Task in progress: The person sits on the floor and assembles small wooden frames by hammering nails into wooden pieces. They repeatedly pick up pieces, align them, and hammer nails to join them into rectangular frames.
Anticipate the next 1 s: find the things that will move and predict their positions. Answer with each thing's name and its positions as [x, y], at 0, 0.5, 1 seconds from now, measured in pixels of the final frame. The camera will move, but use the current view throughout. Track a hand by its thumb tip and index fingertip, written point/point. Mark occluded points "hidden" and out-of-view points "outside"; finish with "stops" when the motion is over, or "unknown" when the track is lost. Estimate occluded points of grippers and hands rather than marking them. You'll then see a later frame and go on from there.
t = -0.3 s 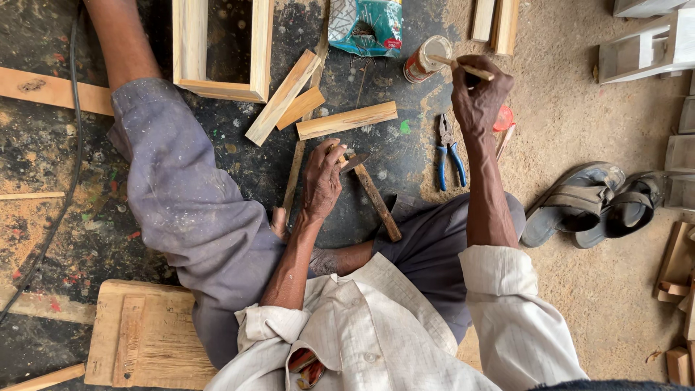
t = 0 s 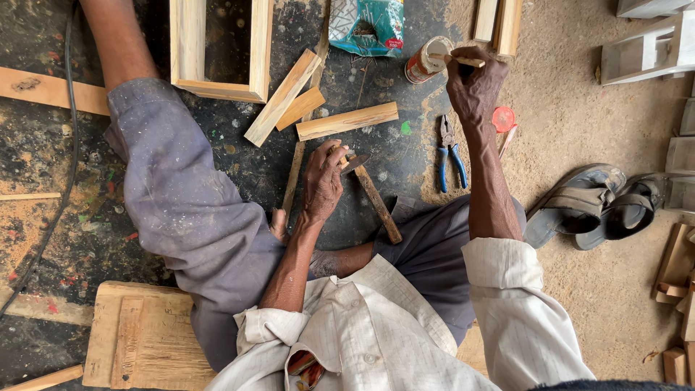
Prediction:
left hand: [336, 163]/[344, 147] [336, 162]/[344, 147] [336, 161]/[325, 136]

